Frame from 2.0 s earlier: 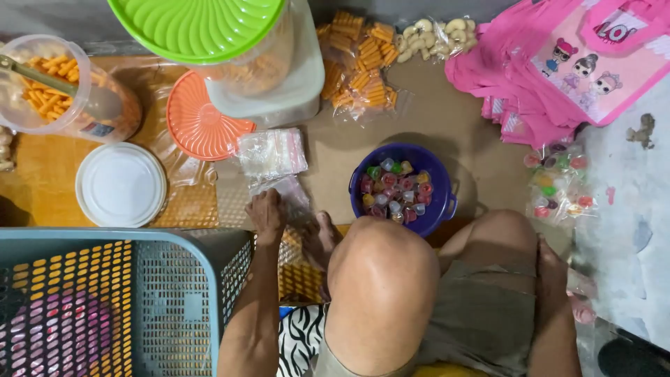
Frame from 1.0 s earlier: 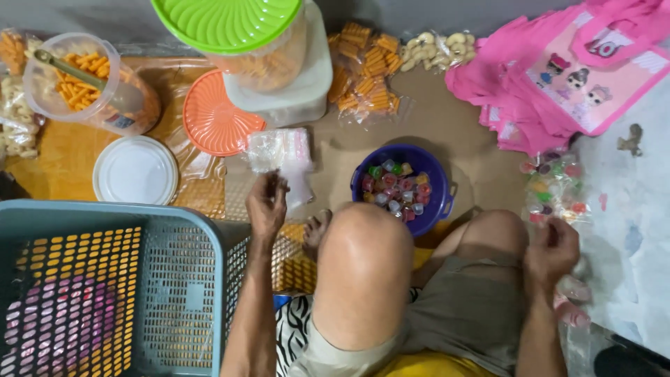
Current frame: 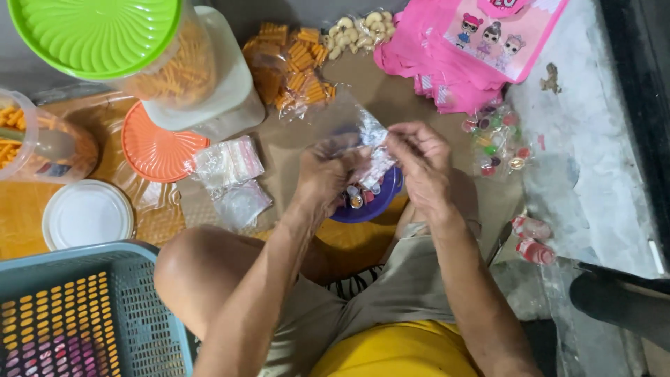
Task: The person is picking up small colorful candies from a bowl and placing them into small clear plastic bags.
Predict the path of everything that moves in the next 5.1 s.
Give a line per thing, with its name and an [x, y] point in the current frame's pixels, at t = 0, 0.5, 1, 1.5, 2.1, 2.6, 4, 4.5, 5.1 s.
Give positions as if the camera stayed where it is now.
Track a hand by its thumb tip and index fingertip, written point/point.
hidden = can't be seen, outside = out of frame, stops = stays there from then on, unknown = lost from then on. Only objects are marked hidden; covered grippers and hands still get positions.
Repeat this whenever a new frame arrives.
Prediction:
small clear plastic bag: [354, 134] [322, 129] [336, 122] [343, 141] [336, 134] [342, 127] [331, 123] [325, 125] [319, 120]
red jelly candy: hidden hidden [369, 175] [381, 143] [367, 152] [357, 137] [339, 125] [328, 123] [322, 117]
white jelly candy: hidden hidden hidden hidden hidden hidden [368, 135] [346, 134] hidden
left hand: [370, 149]/[354, 140] [328, 129]/[320, 135] [358, 132]/[334, 121] [364, 151]/[353, 139] [360, 135]/[350, 139] [371, 144]/[355, 132] [340, 120]/[336, 126] [321, 124]/[322, 127] [317, 117]/[317, 114]
right hand: [388, 134]/[392, 126] [329, 210]/[321, 200] [362, 168]/[360, 167] [378, 146]/[382, 134] [364, 159]/[369, 144] [365, 147]/[367, 146] [362, 142]/[372, 124] [347, 134]/[348, 128] [336, 165]/[335, 159]

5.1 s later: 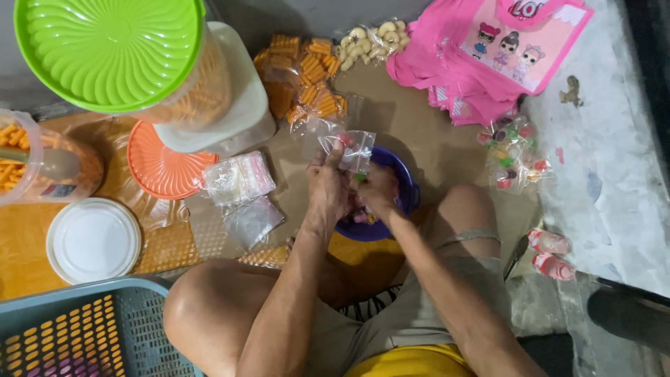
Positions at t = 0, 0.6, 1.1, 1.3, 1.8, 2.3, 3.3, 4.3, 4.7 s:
small clear plastic bag: [340, 143] [359, 153] [365, 156] [363, 157] [368, 159] [395, 203] [388, 186] [386, 193] [388, 194]
red jelly candy: [343, 140] [366, 154] [371, 153] [361, 152] [356, 150] [384, 219] [384, 207] [385, 212] hidden
green jelly candy: [360, 177] [385, 157] [383, 158] [376, 156] [373, 151] [388, 202] [380, 191] [382, 196] [383, 196]
left hand: [338, 140]/[338, 136] [369, 152]/[370, 156] [379, 162]/[369, 158] [379, 158]/[371, 156] [366, 152]/[357, 156] [406, 191]/[399, 196] [389, 170]/[389, 174] [392, 175]/[393, 178] [394, 180]/[393, 179]
right hand: [354, 185]/[353, 179] [388, 172]/[393, 159] [398, 173]/[391, 163] [392, 173]/[385, 164] [402, 172]/[399, 169] [413, 168]/[427, 159] [411, 166]/[430, 161] [402, 170]/[423, 162] [400, 175]/[423, 162]

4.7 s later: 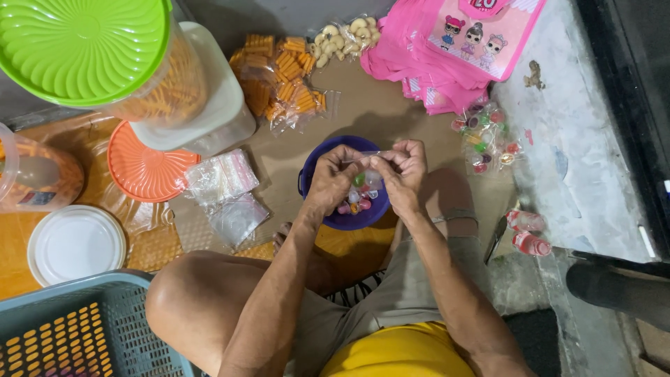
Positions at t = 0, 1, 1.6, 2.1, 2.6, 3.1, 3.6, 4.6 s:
small clear plastic bag: [364, 178] [376, 171] [472, 143] [488, 123] stops
small clear plastic bag: hidden hidden hidden hidden [236, 215] [242, 212] [274, 147] [348, 142]
green jelly candy: [360, 180] [369, 176] [460, 141] [495, 120] stops
left hand: [367, 161]/[366, 160] [363, 153]/[364, 155] [370, 140]/[372, 150] [235, 145]/[236, 141] [235, 224]/[213, 234] [239, 215]/[240, 215] [266, 164]/[268, 165] [372, 157]/[362, 152]
right hand: [374, 157]/[395, 144] [405, 156]/[412, 146] [472, 145]/[472, 147] [472, 162]/[478, 163] [477, 163]/[480, 164] [474, 163]/[480, 161] [344, 152]/[342, 156] [375, 148]/[389, 139]

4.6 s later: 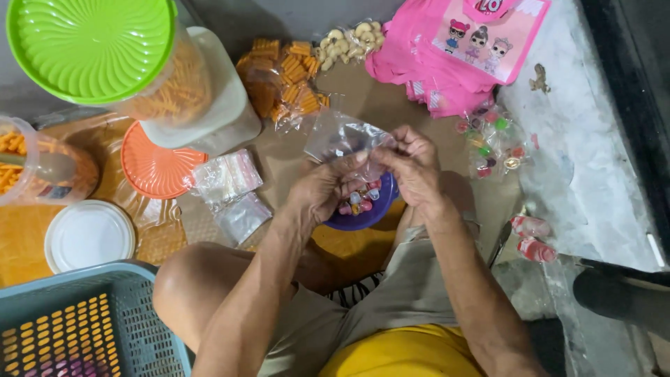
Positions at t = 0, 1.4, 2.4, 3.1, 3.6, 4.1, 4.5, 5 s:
small clear plastic bag: [345, 141] [319, 138] [319, 135] [315, 138] [319, 135] [319, 136] [324, 137] [324, 133]
pink jelly candy: hidden [349, 149] [349, 138] [326, 136] [326, 135] [324, 136] [329, 137] [330, 135]
orange jelly candy: hidden hidden hidden hidden hidden hidden [368, 139] [341, 149]
left hand: [368, 156]/[360, 152] [335, 130]/[331, 136] [333, 134]/[327, 131] stops
right hand: [372, 148]/[386, 139] [344, 159]/[349, 143] [344, 143]/[351, 126] [366, 145]/[365, 141] [362, 171]/[365, 169] [369, 177]/[368, 169] [362, 136]/[377, 129] [348, 153]/[348, 144]

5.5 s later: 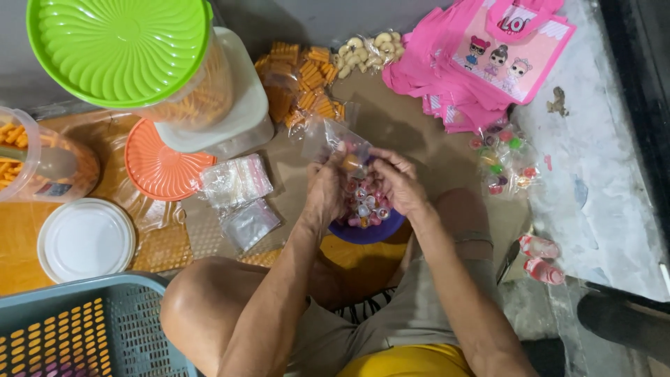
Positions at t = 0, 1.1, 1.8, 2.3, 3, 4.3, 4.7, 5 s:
small clear plastic bag: [337, 145] [340, 150] [339, 141] [344, 142] [352, 146] [389, 183] stops
pink jelly candy: [343, 148] [354, 151] [333, 139] [332, 138] [341, 142] hidden hidden hidden
orange jelly candy: [351, 162] [355, 166] [353, 160] [353, 155] [350, 158] [394, 186] stops
left hand: [344, 139]/[347, 144] [345, 145]/[351, 150] [352, 143]/[353, 150] [323, 131]/[341, 144] [332, 137]/[338, 144] [389, 164]/[390, 167] [393, 167]/[394, 168] [393, 169]/[392, 172]
right hand: [370, 169]/[368, 157] [369, 161]/[375, 155] [367, 157]/[361, 149] [365, 167]/[360, 165] [376, 158]/[370, 152] [409, 166]/[427, 158] [406, 167]/[423, 159] [402, 169]/[421, 160]

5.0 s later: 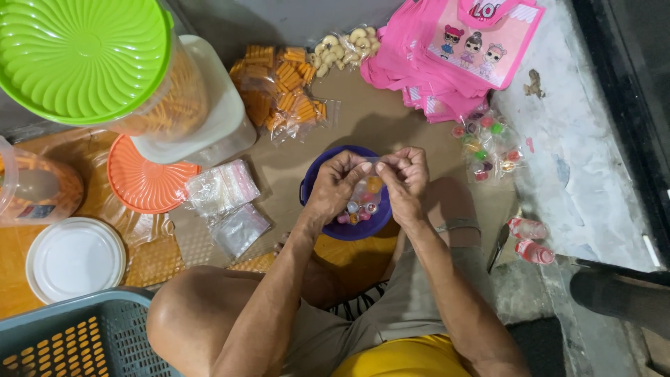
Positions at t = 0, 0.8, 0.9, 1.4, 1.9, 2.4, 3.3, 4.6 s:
small clear plastic bag: [367, 183] [364, 183] [365, 184] [369, 178] [391, 167] [489, 160] [474, 156] [474, 156]
small clear plastic bag: hidden hidden hidden hidden hidden hidden [238, 229] [318, 120]
left hand: [370, 164]/[370, 167] [367, 170]/[354, 152] [365, 167]/[351, 151] [353, 158]/[343, 151] [339, 143]/[327, 138] [293, 187]/[269, 170] [235, 237]/[210, 250] [331, 168]/[338, 165]
right hand: [380, 163]/[398, 153] [380, 168]/[401, 160] [383, 167]/[403, 159] [389, 166]/[405, 161] [416, 161]/[428, 158] [503, 180]/[509, 184] [483, 195]/[484, 193] [353, 167]/[340, 159]

